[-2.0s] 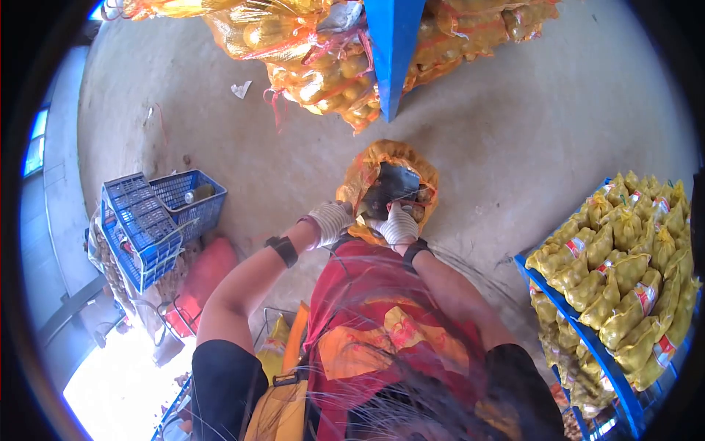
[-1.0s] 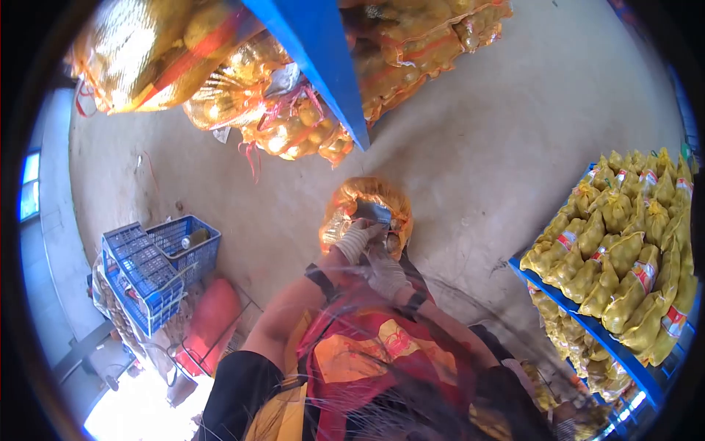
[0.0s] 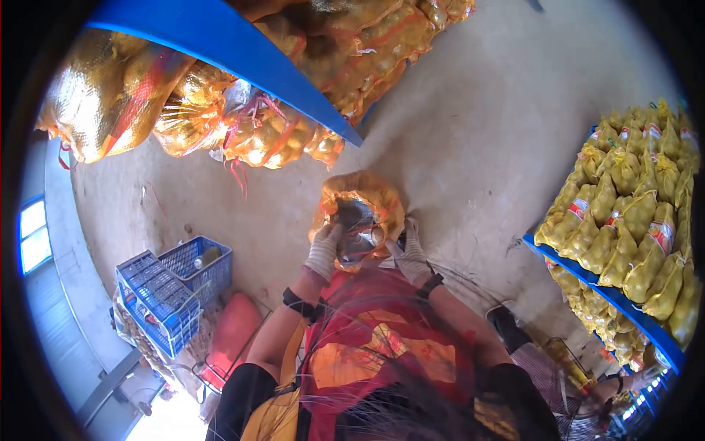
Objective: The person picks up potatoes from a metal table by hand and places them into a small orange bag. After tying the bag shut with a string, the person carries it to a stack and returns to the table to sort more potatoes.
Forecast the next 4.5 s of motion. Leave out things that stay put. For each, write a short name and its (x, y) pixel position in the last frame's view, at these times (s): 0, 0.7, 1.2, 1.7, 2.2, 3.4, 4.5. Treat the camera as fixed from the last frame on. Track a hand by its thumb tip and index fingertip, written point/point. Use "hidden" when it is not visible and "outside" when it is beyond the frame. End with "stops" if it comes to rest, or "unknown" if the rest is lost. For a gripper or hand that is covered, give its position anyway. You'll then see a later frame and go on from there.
orange mesh bag of potatoes: (358, 218) (348, 212) (341, 210) (343, 215) (333, 212) (333, 197) (362, 183)
left hand: (339, 223)/(341, 225) (342, 222)/(346, 222) (317, 228)/(325, 231) (335, 264)/(335, 263) (318, 256)/(329, 259) (324, 234)/(331, 237) (369, 193)/(375, 180)
right hand: (382, 241)/(399, 219) (360, 243)/(369, 233) (371, 214)/(371, 232) (386, 238)/(386, 255) (380, 216)/(391, 238) (379, 200)/(387, 221) (380, 178)/(391, 172)

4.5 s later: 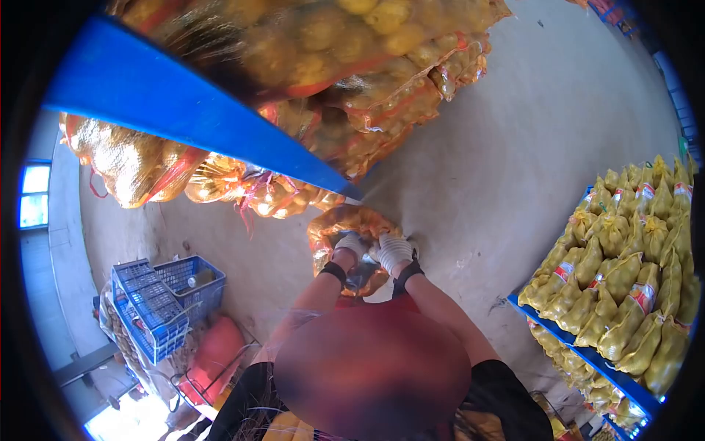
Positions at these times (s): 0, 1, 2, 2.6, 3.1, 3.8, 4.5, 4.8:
orange mesh bag of potatoes: (356, 245) (358, 241) (358, 236) (353, 236) (350, 239) (339, 246) stops
left hand: (361, 254)/(369, 242) (372, 238)/(372, 242) (354, 231)/(355, 234) (322, 239)/(325, 239) (336, 277)/(335, 270) (334, 257)/(335, 248) (334, 250)/(337, 239) (333, 249)/(333, 235)
right hand: (373, 243)/(383, 238) (376, 237)/(380, 233) (359, 253)/(363, 249) (342, 259)/(344, 242) (340, 242)/(341, 240) (335, 245)/(335, 254) (347, 251)/(338, 245) (348, 251)/(337, 245)

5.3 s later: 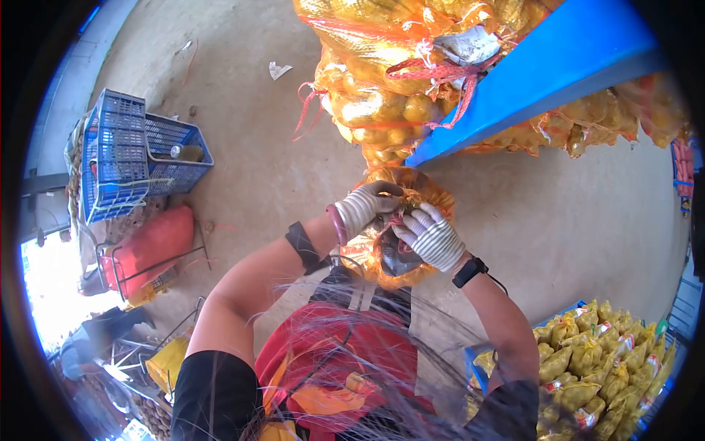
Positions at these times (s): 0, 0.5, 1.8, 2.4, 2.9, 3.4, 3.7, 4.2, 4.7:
left hand: (401, 205)/(404, 198) (381, 214)/(377, 216) (359, 219)/(362, 217) (358, 236)/(363, 226) (372, 232)/(377, 210) (422, 196)/(424, 184) (410, 193)/(416, 184) (400, 236)/(404, 228) (402, 223)/(407, 212)
right hand: (407, 239)/(400, 226) (414, 258)/(421, 252) (414, 232)/(411, 247) (410, 231)/(412, 228) (397, 226)/(397, 219) (404, 229)/(401, 231) (408, 228)/(403, 235) (409, 235)/(409, 223) (409, 231)/(412, 221)

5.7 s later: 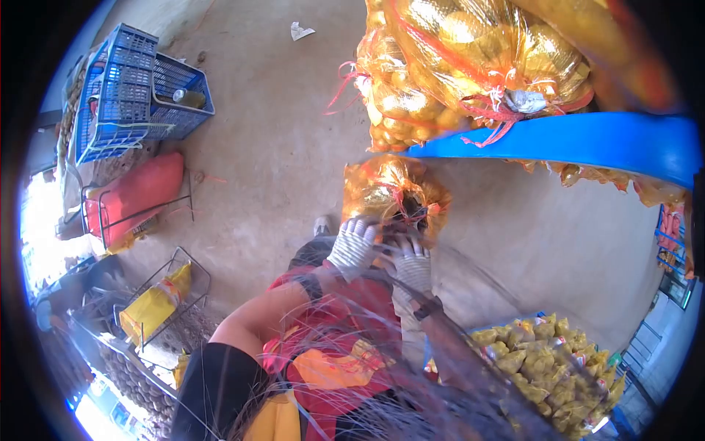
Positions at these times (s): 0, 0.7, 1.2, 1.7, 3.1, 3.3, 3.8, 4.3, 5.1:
left hand: (378, 250)/(379, 225) (343, 255)/(358, 244) (280, 371)/(278, 370) (270, 377)/(270, 372) outside/(166, 440) outside outside outside outside
right hand: (383, 260)/(391, 240) (377, 267)/(385, 246) (456, 286)/(456, 271) (273, 246)/(276, 228) (144, 432)/(163, 440) (163, 440)/outside (189, 440)/(188, 440) outside outside

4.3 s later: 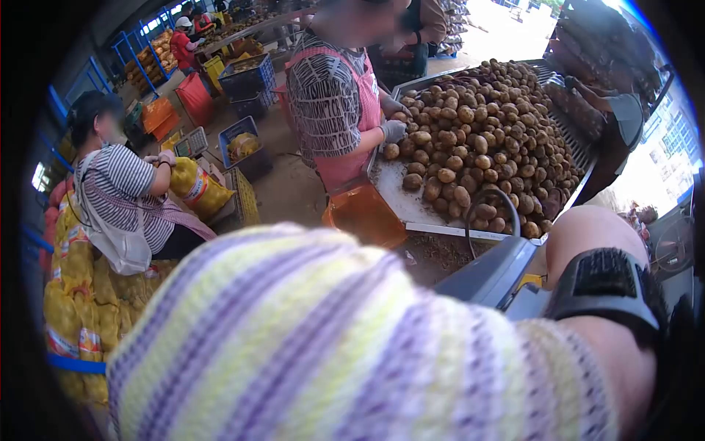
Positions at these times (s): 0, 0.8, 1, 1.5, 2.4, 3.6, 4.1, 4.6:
striped knit work glove: hidden hidden hidden hidden hidden hidden (267, 224) (348, 269)
left hand: (324, 299)/(316, 292) (365, 232)/(360, 224) (370, 228)/(365, 220) (369, 244)/(365, 237) (340, 220)/(351, 218) (352, 182)/(358, 194) (246, 199)/(257, 207) (322, 240)/(331, 253)
right hand: (295, 406)/(339, 370) (555, 212)/(580, 184) (561, 126)/(572, 94) (642, 162)/(647, 143) (357, 222)/(345, 219) (366, 194)/(348, 185) (480, 156)/(437, 158) unknown

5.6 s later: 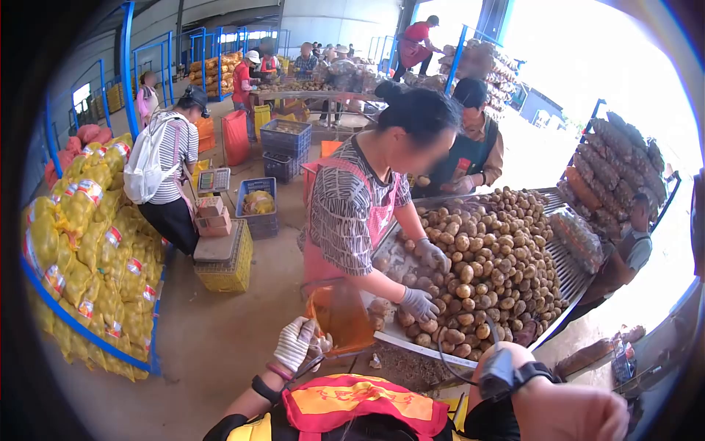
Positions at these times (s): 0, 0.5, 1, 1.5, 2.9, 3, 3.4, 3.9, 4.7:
striped knit work glove: (321, 345) (314, 354) (323, 354) hidden hidden hidden hidden (295, 355) (373, 329)
left hand: (314, 321)/(316, 331) (306, 331)/(308, 338) (316, 331)/(316, 337) (303, 332)/(305, 338) (317, 320)/(321, 329) (296, 324)/(300, 332) unknown

